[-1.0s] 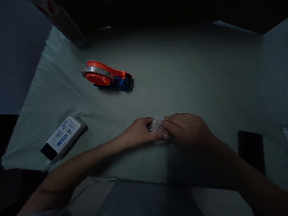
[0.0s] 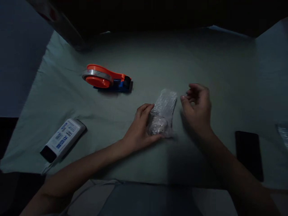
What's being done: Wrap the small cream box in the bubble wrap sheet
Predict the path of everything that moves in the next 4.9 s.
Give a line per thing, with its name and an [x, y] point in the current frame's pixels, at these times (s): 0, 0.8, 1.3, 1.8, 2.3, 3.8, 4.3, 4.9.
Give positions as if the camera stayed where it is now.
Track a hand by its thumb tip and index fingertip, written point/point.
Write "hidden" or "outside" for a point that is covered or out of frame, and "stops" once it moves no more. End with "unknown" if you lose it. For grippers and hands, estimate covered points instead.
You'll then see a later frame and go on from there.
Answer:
small cream box with red logo: [158, 126] [158, 125] [158, 125] [158, 125] [157, 124] [195, 122] [159, 121] [158, 123]
clear bubble wrap sheet: [162, 114] [165, 117] [163, 118] [160, 120] [154, 122] [152, 115] stops
left hand: [164, 135]/[157, 107] [159, 133]/[173, 122] [143, 135]/[150, 120] [146, 151]/[159, 143] [168, 183]/[177, 159] [168, 149]/[175, 140] [167, 148]/[172, 143] [168, 155]/[176, 145]
right hand: [182, 99]/[187, 87] [174, 124]/[170, 119] [180, 134]/[178, 119] [183, 128]/[180, 126] [161, 133]/[161, 116] [195, 128]/[196, 116] [160, 127]/[158, 119] [158, 129]/[156, 121]

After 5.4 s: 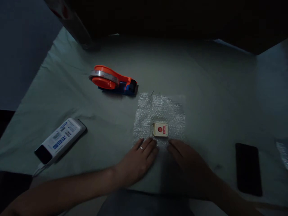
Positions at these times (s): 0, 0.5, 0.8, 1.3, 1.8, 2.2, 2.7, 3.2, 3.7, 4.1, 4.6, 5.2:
clear bubble wrap sheet: [160, 121] [159, 115] [160, 115] [159, 114] [157, 115] [157, 115] [159, 117] [157, 115] [158, 115] [160, 114] [168, 116] [168, 119]
left hand: [151, 158]/[159, 148] [152, 126]/[153, 127] [151, 125]/[149, 128] [151, 121]/[150, 123] [142, 123]/[140, 119] [146, 120]/[143, 116] [144, 123]/[143, 119] [147, 123]/[139, 126] [148, 124]/[140, 127] [151, 123]/[149, 124] [156, 124]/[156, 116] [161, 140]/[166, 139]
right hand: [175, 160]/[168, 151] [181, 129]/[179, 132] [177, 126]/[174, 122] [161, 136]/[157, 131] [164, 136]/[158, 130] [164, 136]/[158, 130] [164, 136]/[159, 130] [164, 136]/[158, 130] [164, 136]/[157, 130] [163, 135]/[156, 129] [168, 138]/[159, 131] [188, 129]/[193, 118]

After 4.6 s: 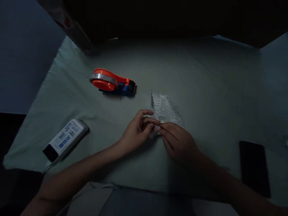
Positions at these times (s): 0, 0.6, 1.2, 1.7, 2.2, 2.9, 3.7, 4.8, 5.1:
small cream box with red logo: [159, 128] [162, 128] [162, 127] hidden hidden [157, 131] [157, 130] [158, 122] [158, 117]
clear bubble wrap sheet: [164, 115] [166, 118] [166, 118] [159, 114] [159, 113] [159, 115] [158, 116] [158, 109] [158, 108]
left hand: [153, 122]/[153, 115] [158, 139]/[163, 138] [159, 137]/[166, 133] [160, 136]/[164, 135] [153, 134]/[157, 133] [155, 117]/[158, 114] [157, 107]/[153, 104] [160, 121]/[160, 115] [159, 113]/[158, 112]
right hand: [166, 137]/[157, 130] [186, 127]/[191, 116] [173, 130]/[174, 128] [167, 131]/[161, 125] [162, 134]/[159, 127] [161, 133]/[160, 122] [162, 131]/[158, 121] [163, 122]/[158, 115] [160, 116]/[158, 107]

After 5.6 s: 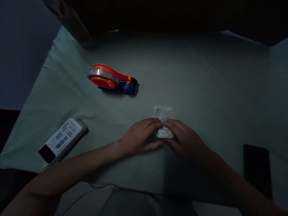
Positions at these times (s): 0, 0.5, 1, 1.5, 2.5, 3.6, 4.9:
small cream box with red logo: [165, 131] [164, 125] [165, 118] [163, 107] [160, 125] [154, 130] [158, 134]
clear bubble wrap sheet: [163, 121] [163, 119] [165, 117] [163, 107] [163, 125] [162, 129] [163, 129]
left hand: [162, 143]/[164, 125] [160, 122]/[161, 117] [161, 126]/[164, 115] [158, 101]/[159, 95] [165, 133]/[162, 117] [164, 140]/[157, 116] [160, 136]/[157, 115]
right hand: [165, 137]/[163, 123] [166, 127]/[167, 116] [167, 122]/[162, 111] [167, 111]/[163, 103] [181, 112]/[174, 116] [179, 122]/[176, 124] [175, 117]/[174, 113]

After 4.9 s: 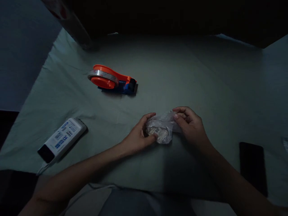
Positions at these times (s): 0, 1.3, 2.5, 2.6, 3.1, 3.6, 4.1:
small cream box with red logo: [157, 133] [158, 132] [158, 132] [158, 132] [161, 131] [197, 121] [163, 129]
clear bubble wrap sheet: [162, 127] [161, 123] [160, 123] [160, 123] [156, 121] stops
left hand: [159, 134]/[156, 114] [137, 129]/[142, 116] [163, 166]/[165, 162] [165, 167]/[170, 162] [166, 170]/[173, 156] [165, 166]/[176, 152] [168, 167]/[174, 153]
right hand: [173, 116]/[172, 112] [182, 125]/[175, 116] [177, 133]/[181, 123] [180, 130]/[179, 122] [163, 136]/[160, 125] [190, 126]/[199, 115] [164, 135]/[161, 123]

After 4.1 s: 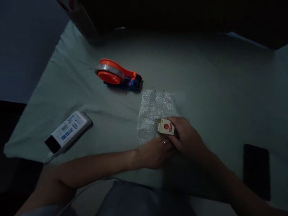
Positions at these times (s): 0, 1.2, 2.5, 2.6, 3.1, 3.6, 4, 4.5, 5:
clear bubble wrap sheet: [158, 117] [166, 119] [164, 112] [164, 113] [165, 112] stops
left hand: [170, 164]/[177, 151] [157, 148]/[154, 149] [148, 115]/[144, 114] [144, 120]/[140, 116] [150, 121]/[147, 113] [149, 109]/[148, 106] [143, 115]/[144, 107] [150, 115]/[151, 114] [148, 123]/[140, 126]
right hand: [168, 133]/[165, 120] [180, 151]/[176, 153] [168, 132]/[163, 124] stops

